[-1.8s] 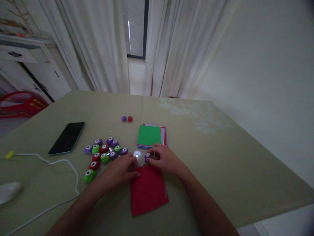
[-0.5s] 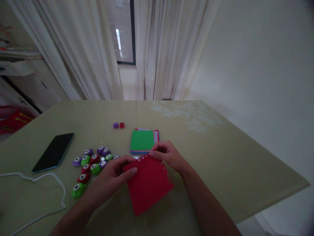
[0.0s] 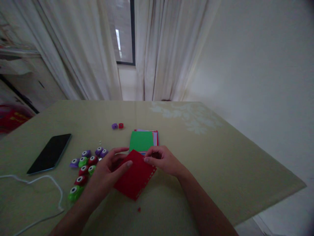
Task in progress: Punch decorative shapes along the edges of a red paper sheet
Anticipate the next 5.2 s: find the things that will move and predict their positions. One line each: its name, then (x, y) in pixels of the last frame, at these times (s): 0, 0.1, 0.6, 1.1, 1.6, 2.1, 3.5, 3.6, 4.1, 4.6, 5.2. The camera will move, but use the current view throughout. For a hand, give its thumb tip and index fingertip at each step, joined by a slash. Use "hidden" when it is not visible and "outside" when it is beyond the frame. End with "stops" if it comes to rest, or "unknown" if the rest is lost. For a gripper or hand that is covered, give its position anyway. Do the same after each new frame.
red paper sheet: (135, 174) (133, 163) (131, 153) (135, 146) (136, 146) (136, 147) (135, 146) (134, 145) (133, 146) (136, 147) (129, 174)
left hand: (133, 160)/(129, 150) (130, 155)/(126, 147) (126, 152)/(123, 150) (122, 152)/(120, 148) (125, 153)/(123, 151) (122, 153)/(121, 153) (127, 158)/(130, 153) (134, 163)/(134, 160) (136, 164)/(137, 161) (137, 164)/(137, 157) (132, 159)/(133, 159)
right hand: (142, 160)/(145, 161) (145, 155)/(149, 155) (147, 157)/(150, 155) (148, 151)/(150, 151) (145, 155)/(145, 151) (146, 153)/(146, 153) (145, 151)/(146, 153) (144, 151)/(146, 154) (143, 151)/(146, 154) (144, 151)/(146, 152) (139, 170)/(147, 170)

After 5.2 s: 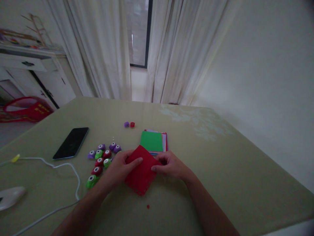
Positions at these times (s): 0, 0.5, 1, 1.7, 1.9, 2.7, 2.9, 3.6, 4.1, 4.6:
red paper sheet: (141, 170) (141, 191) (154, 207) (154, 193) (153, 193) (149, 183) (150, 178) (147, 169) (147, 175) (144, 176)
purple craft punch: (153, 161) (152, 161) (139, 159) (126, 149) stops
red craft punch: (132, 125) (132, 125) (132, 125) (132, 124) (132, 127) (166, 154) (169, 153) (171, 151) (166, 157) (163, 163)
left hand: (145, 157)/(144, 157) (145, 171)/(140, 177) (155, 195)/(156, 191) (151, 176)/(154, 169) (151, 175)/(156, 166) (150, 169)/(146, 163) (149, 166)/(146, 162) (145, 158)/(139, 156) (146, 163)/(142, 160) (144, 164)/(141, 166)
right hand: (151, 168)/(157, 170) (150, 164)/(149, 160) (138, 163)/(138, 157) (127, 127)/(129, 125) (129, 130)/(129, 127) (165, 156)/(162, 150) (167, 156)/(164, 148) (168, 153)/(163, 148) (163, 161)/(163, 159) (160, 164)/(161, 164)

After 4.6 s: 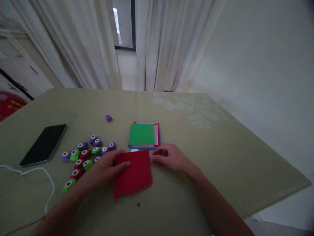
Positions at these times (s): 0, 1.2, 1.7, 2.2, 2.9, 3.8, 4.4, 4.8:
red paper sheet: (133, 173) (136, 171) (137, 171) (137, 169) (136, 170) (136, 171) (138, 169) (139, 169)
left hand: (132, 161)/(130, 162) (134, 160)/(135, 155) (135, 159)/(135, 154) (135, 158)/(132, 152) (135, 158)/(132, 152) (133, 154)/(133, 149) (147, 171)/(150, 152) (147, 172)/(152, 155)

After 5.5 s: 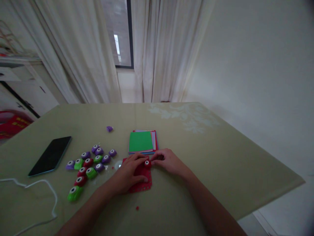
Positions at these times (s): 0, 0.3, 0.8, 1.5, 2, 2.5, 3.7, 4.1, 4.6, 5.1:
red paper sheet: (137, 175) (137, 175) (136, 177) (131, 184) (131, 191) (137, 177) (137, 182) stops
red craft punch: (147, 165) (147, 164) (152, 162) (153, 158) (153, 154) (154, 152) (148, 161) (149, 166) stops
left hand: (145, 178)/(152, 160) (144, 179)/(152, 160) (144, 178)/(147, 159) (136, 174)/(138, 162) (131, 181)/(128, 176) (141, 164)/(139, 160) (141, 170)/(139, 164) (140, 174)/(139, 167) (139, 170)/(143, 160) (144, 182)/(146, 164)
right hand: (151, 164)/(150, 163) (151, 165)/(150, 163) (152, 166)/(152, 162) (154, 162)/(153, 158) (153, 160)/(152, 154) (155, 157)/(154, 151) (151, 165)/(149, 158) (150, 164)/(148, 164) (149, 168)/(147, 163) (149, 169)/(146, 163)

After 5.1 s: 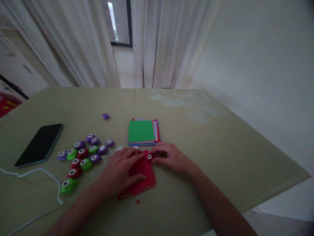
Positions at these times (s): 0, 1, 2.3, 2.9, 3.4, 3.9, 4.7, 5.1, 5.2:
left hand: (144, 174)/(147, 155) (141, 172)/(147, 155) (141, 172)/(147, 154) (145, 156)/(153, 151) (146, 171)/(148, 157) (146, 171)/(151, 156) (147, 171)/(151, 154) (146, 172)/(149, 153) (146, 170)/(146, 152)
right hand: (150, 161)/(147, 155) (151, 163)/(147, 157) (150, 157)/(150, 153) (148, 158)/(157, 156) (149, 161)/(157, 156) (148, 160)/(157, 158) (149, 155)/(158, 156) (153, 163)/(153, 150) (153, 165)/(151, 150)

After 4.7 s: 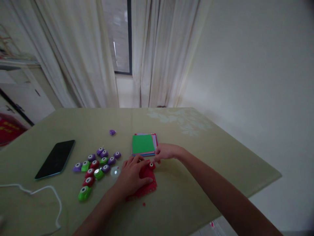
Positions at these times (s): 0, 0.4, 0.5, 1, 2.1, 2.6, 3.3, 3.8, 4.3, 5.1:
red paper sheet: (141, 181) (141, 180) (140, 180) (139, 181) (143, 181) (146, 168) (143, 165) (152, 183) (151, 175) (147, 172)
red craft punch: (152, 166) (152, 166) (152, 166) (156, 157) (162, 156) (161, 155) (158, 153) (136, 156) (114, 159) (114, 159)
purple craft punch: (112, 132) (112, 132) (112, 132) (112, 132) (112, 132) (112, 132) (112, 132) (112, 132) (112, 132) (152, 141)
left hand: (149, 178)/(152, 163) (148, 179)/(150, 162) (148, 177)/(148, 161) (146, 179)/(145, 161) (149, 166)/(147, 171) (143, 158)/(138, 155) (141, 156)/(138, 158) (144, 164)/(143, 172) (143, 168)/(145, 171) (139, 157)/(142, 162)
right hand: (151, 163)/(159, 163) (155, 170)/(154, 159) (154, 171)/(152, 159) (157, 161)/(157, 157) (153, 159)/(153, 161) (156, 155)/(157, 160) (158, 151)/(155, 153) (138, 171)/(136, 169) (109, 167)/(111, 158) (150, 144)/(151, 139)

